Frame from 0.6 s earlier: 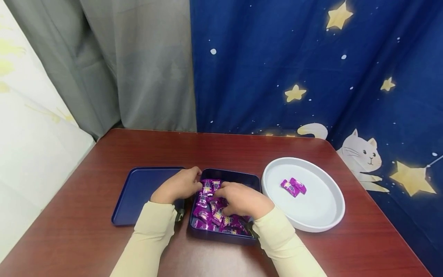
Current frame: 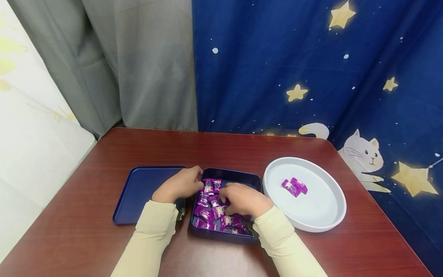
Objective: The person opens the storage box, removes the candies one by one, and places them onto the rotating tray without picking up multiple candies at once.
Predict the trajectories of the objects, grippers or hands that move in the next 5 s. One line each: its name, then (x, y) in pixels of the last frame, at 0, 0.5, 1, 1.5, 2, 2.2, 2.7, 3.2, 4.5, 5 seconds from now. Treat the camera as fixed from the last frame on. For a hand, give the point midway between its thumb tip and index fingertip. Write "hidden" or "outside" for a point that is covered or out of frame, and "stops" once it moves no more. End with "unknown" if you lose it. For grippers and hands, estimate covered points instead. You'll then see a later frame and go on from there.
purple wrapped candy: (225, 201) (225, 201) (225, 201) (225, 199) (227, 194) (228, 192) (234, 188) (246, 182) (291, 179) (294, 183)
right hand: (222, 210) (228, 204) (224, 202) (222, 201) (223, 194) (224, 191) (230, 187) (242, 182) (289, 178) (291, 182)

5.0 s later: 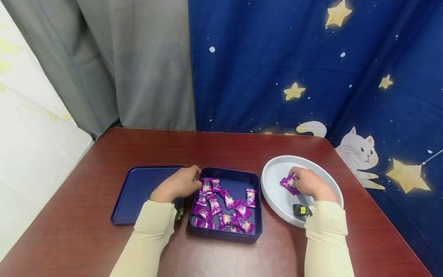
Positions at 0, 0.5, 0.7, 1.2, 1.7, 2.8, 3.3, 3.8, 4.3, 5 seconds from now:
purple wrapped candy: (291, 182) (302, 198) stops
right hand: (289, 180) (287, 179) (287, 179) (286, 175) (279, 173) (250, 174) (234, 177) (227, 182) (223, 188) (219, 194)

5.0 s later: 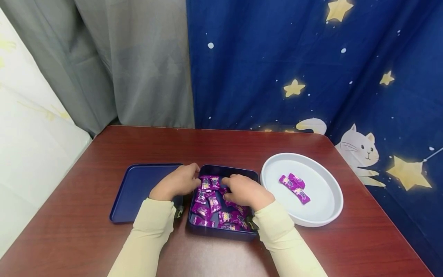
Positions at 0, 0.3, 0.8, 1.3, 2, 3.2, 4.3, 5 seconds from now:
purple wrapped candy: (226, 194) (225, 193) (225, 195) (225, 194) (224, 188) (231, 183) (250, 180) (271, 172)
right hand: (218, 192) (218, 194) (221, 196) (223, 194) (222, 189) (227, 184) (246, 179) (268, 172)

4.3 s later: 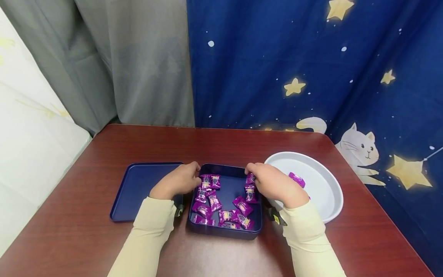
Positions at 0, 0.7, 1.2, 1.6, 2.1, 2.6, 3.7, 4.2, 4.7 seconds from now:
purple wrapped candy: (250, 179) (272, 172) (284, 171) (289, 174) (291, 176) (295, 181) stops
right hand: (247, 178) (269, 171) (282, 171) (287, 173) (286, 175) (288, 175) (273, 168) (259, 168) (244, 173)

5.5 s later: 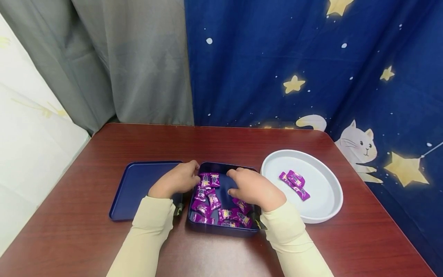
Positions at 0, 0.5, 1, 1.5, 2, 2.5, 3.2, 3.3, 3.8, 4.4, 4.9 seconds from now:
purple wrapped candy: (242, 205) (242, 205) (238, 204) (234, 202) (228, 197) (228, 197) (229, 194) (229, 193) (229, 188) (234, 183) (251, 177)
right hand: (224, 184) (226, 193) (232, 200) (228, 195) (224, 191) (221, 194) (227, 194) (227, 192) (226, 188) (230, 182) (248, 173)

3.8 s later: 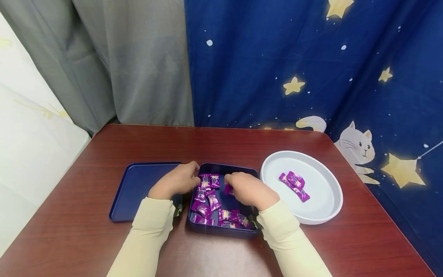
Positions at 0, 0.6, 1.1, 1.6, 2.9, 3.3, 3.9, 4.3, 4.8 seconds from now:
purple wrapped candy: (229, 189) (234, 184) (251, 178) (272, 175) (284, 197) stops
right hand: (226, 189) (230, 183) (248, 175) (268, 170) (286, 175) (286, 174) (282, 173) (278, 171) (267, 171)

